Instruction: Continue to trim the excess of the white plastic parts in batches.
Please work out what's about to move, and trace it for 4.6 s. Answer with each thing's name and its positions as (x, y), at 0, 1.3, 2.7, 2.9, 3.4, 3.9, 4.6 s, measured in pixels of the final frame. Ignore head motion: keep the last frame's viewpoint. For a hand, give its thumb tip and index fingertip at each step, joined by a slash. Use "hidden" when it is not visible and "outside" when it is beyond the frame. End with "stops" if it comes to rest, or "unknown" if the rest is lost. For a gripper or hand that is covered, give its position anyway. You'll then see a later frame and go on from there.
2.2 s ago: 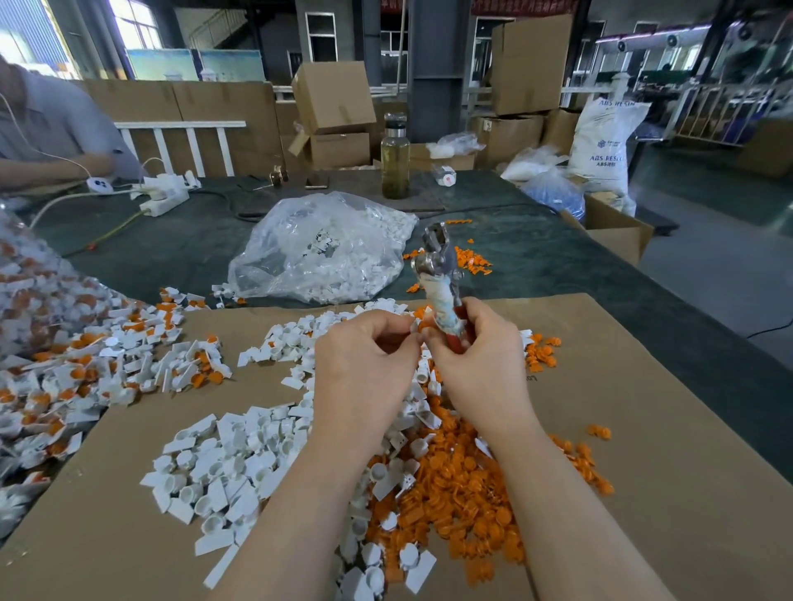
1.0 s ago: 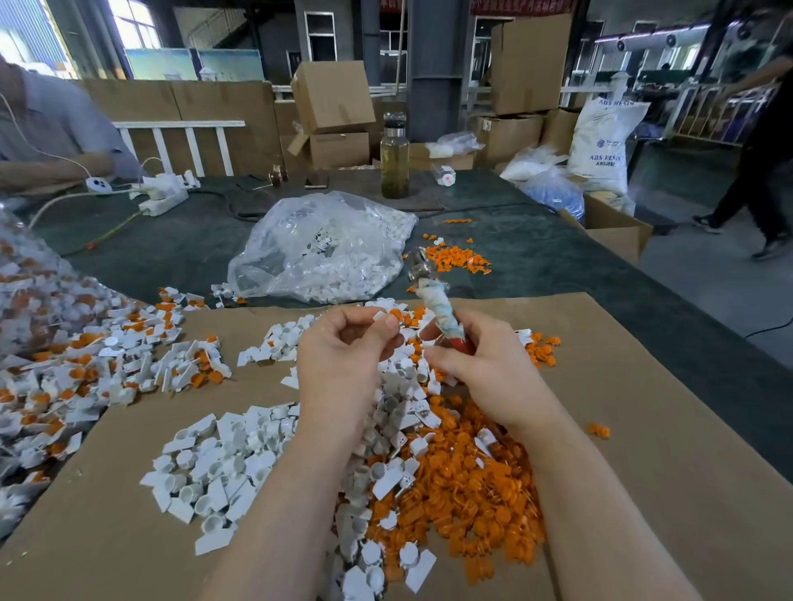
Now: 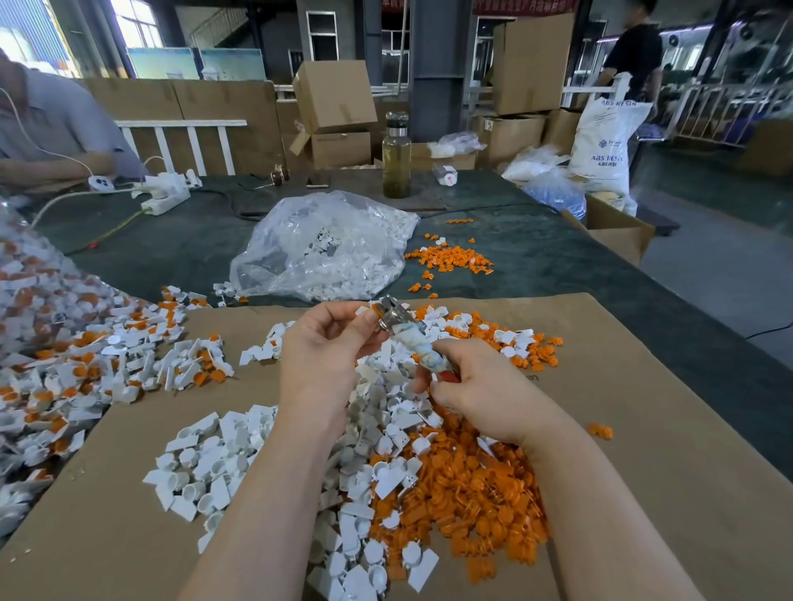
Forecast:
pliers with tape-wrapped red handle: (418, 341) (440, 362) (450, 291) (454, 285) (452, 286) (445, 293) (429, 303)
small white plastic part: hidden hidden (390, 320) (392, 320) (403, 320) (409, 319) (389, 322)
small orange plastic cap: hidden hidden (422, 328) (420, 317) (419, 316) (419, 319) (402, 321)
left hand: (373, 314)/(371, 311) (240, 356)/(246, 349) (387, 317)/(392, 317) (400, 324)/(398, 319) (416, 325)/(409, 319) (417, 321)/(416, 315) (395, 320)/(393, 319)
right hand: (433, 387)/(417, 388) (459, 388)/(468, 386) (425, 326)/(430, 328) (425, 317)/(429, 318) (422, 315)/(431, 315) (422, 320)/(433, 317) (419, 342)/(416, 337)

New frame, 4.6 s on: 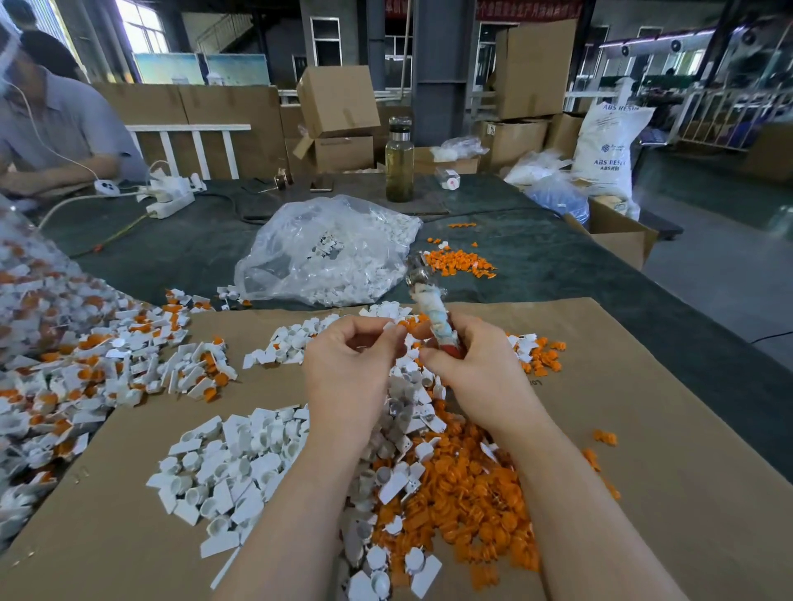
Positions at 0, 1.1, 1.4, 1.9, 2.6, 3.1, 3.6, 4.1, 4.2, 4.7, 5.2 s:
pliers with tape-wrapped red handle: (432, 307) (413, 346) (415, 346) (434, 335) (445, 335) (456, 341) (451, 354) stops
small white plastic part: (393, 326) (362, 314) (324, 307) hidden hidden hidden hidden hidden hidden hidden hidden
small orange plastic cap: (405, 326) (373, 313) (338, 306) hidden hidden hidden hidden hidden hidden hidden hidden
left hand: (398, 324)/(397, 323) (369, 316)/(369, 312) (331, 311)/(328, 304) (194, 372)/(202, 360) (201, 382)/(199, 388) (268, 364)/(271, 355) (353, 353)/(367, 351) (217, 386)/(249, 371) (211, 386)/(243, 367) (218, 391)/(246, 362) (230, 371)/(234, 356)
right hand: (422, 347)/(419, 341) (420, 389)/(404, 387) (411, 384)/(424, 384) (438, 366)/(450, 372) (454, 367)/(460, 371) (464, 371)/(468, 375) (467, 384)/(477, 381) (473, 383)/(479, 379) (473, 385)/(482, 381) (473, 386)/(479, 381) (479, 384)/(484, 380)

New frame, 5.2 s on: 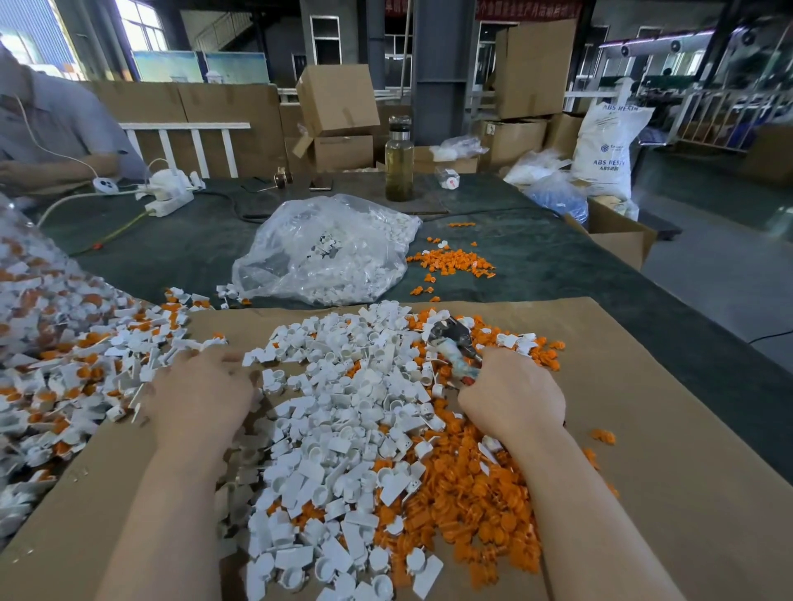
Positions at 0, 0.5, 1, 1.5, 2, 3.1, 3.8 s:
pliers with tape-wrapped red handle: (455, 352) (449, 355) (447, 359) (454, 298) (452, 292) (443, 296) (435, 323)
small white plastic part: hidden hidden hidden (402, 340) (405, 331) (414, 332) (379, 319)
small orange plastic cap: hidden hidden hidden hidden (419, 327) (423, 332) (393, 318)
left hand: (229, 369)/(233, 355) (285, 368)/(287, 362) (289, 371)/(290, 359) (416, 342)/(404, 339) (417, 338)/(406, 335) (418, 333)/(424, 327) (388, 320)/(387, 317)
right hand: (478, 383)/(483, 379) (465, 383)/(476, 369) (466, 384)/(475, 385) (429, 324)/(440, 341) (423, 325)/(424, 317) (425, 334)/(437, 316) (427, 365)/(433, 360)

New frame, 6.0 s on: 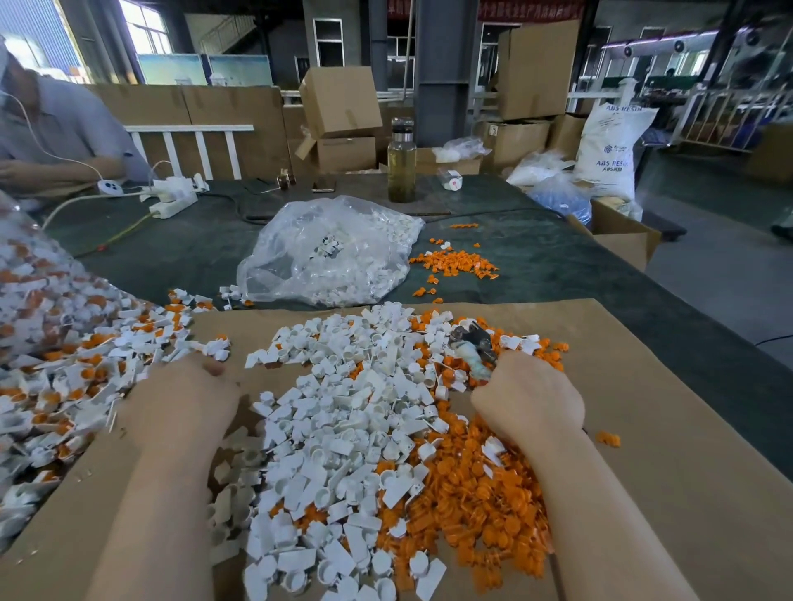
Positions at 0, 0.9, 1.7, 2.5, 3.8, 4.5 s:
pliers with tape-wrapped red handle: (475, 354) (452, 360) (458, 324) (451, 299) (455, 295) (442, 313)
small white plastic part: hidden (323, 342) (375, 339) (414, 334) (413, 329) (382, 319)
small orange plastic cap: hidden hidden hidden (425, 338) (421, 334) (396, 319)
left hand: (232, 378)/(227, 372) (315, 335)/(321, 328) (382, 335)/(381, 339) (419, 327)/(424, 324) (416, 327)/(416, 327) (389, 321)/(387, 319)
right hand: (490, 386)/(498, 388) (454, 401)/(464, 396) (447, 353)/(452, 357) (429, 337)/(444, 328) (431, 330)/(440, 323) (426, 336)/(431, 341)

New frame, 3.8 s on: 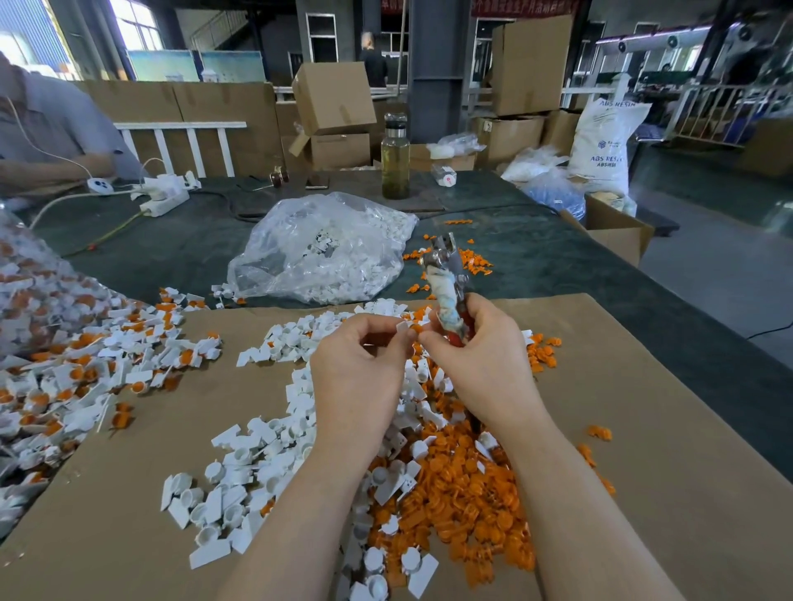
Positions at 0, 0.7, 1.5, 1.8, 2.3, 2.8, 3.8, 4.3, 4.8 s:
pliers with tape-wrapped red handle: (446, 291) (433, 309) (435, 300) (428, 332) (418, 337) (410, 337) (449, 368) (441, 348) (448, 312)
small white plastic part: (404, 326) (373, 315) (394, 316) (375, 307) (370, 305) (361, 304) hidden hidden hidden
small orange plastic cap: (413, 331) (387, 315) (409, 318) (389, 307) (383, 302) (375, 303) hidden hidden hidden
left hand: (407, 323)/(407, 323) (381, 317)/(378, 315) (397, 314)/(398, 315) (381, 310)/(384, 309) (375, 307)/(377, 307) (367, 308)/(369, 305) (261, 364)/(251, 359) (331, 371)/(319, 372) (327, 361)/(333, 361)
right hand: (422, 326)/(431, 319) (417, 332)/(423, 337) (413, 320)/(421, 327) (410, 363)/(427, 367) (402, 364)/(416, 373) (397, 362)/(415, 371) (459, 394)/(472, 391) (433, 372)/(451, 378) (425, 342)/(426, 332)

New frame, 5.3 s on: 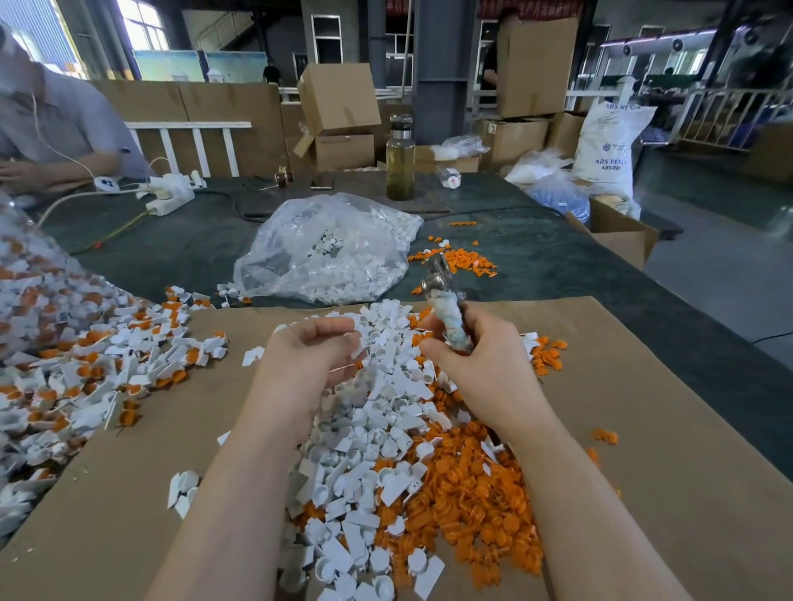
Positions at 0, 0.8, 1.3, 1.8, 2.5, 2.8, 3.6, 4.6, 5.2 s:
pliers with tape-wrapped red handle: (447, 310) (457, 297) (455, 300) (453, 299) (449, 317) (431, 337) (420, 344) (451, 358) (444, 367)
small white plastic part: (351, 346) (400, 326) (415, 321) (419, 323) (382, 315) (378, 310) (373, 312) hidden hidden
small orange plastic cap: (419, 340) (423, 321) (426, 320) (429, 320) (396, 314) (392, 309) (385, 311) hidden hidden
left hand: (359, 341)/(355, 328) (414, 331)/(411, 320) (424, 329)/(420, 321) (428, 329)/(426, 321) (391, 317)/(389, 315) (387, 313)/(385, 311) (385, 317)/(383, 314) (172, 368)/(186, 361) (282, 401)/(310, 382)
right hand: (423, 339)/(423, 322) (427, 322)/(431, 313) (429, 322)/(437, 316) (429, 323)/(435, 316) (430, 349)/(425, 336) (410, 375)/(420, 366) (420, 373)/(412, 376) (461, 383)/(471, 383) (451, 391)/(461, 382)

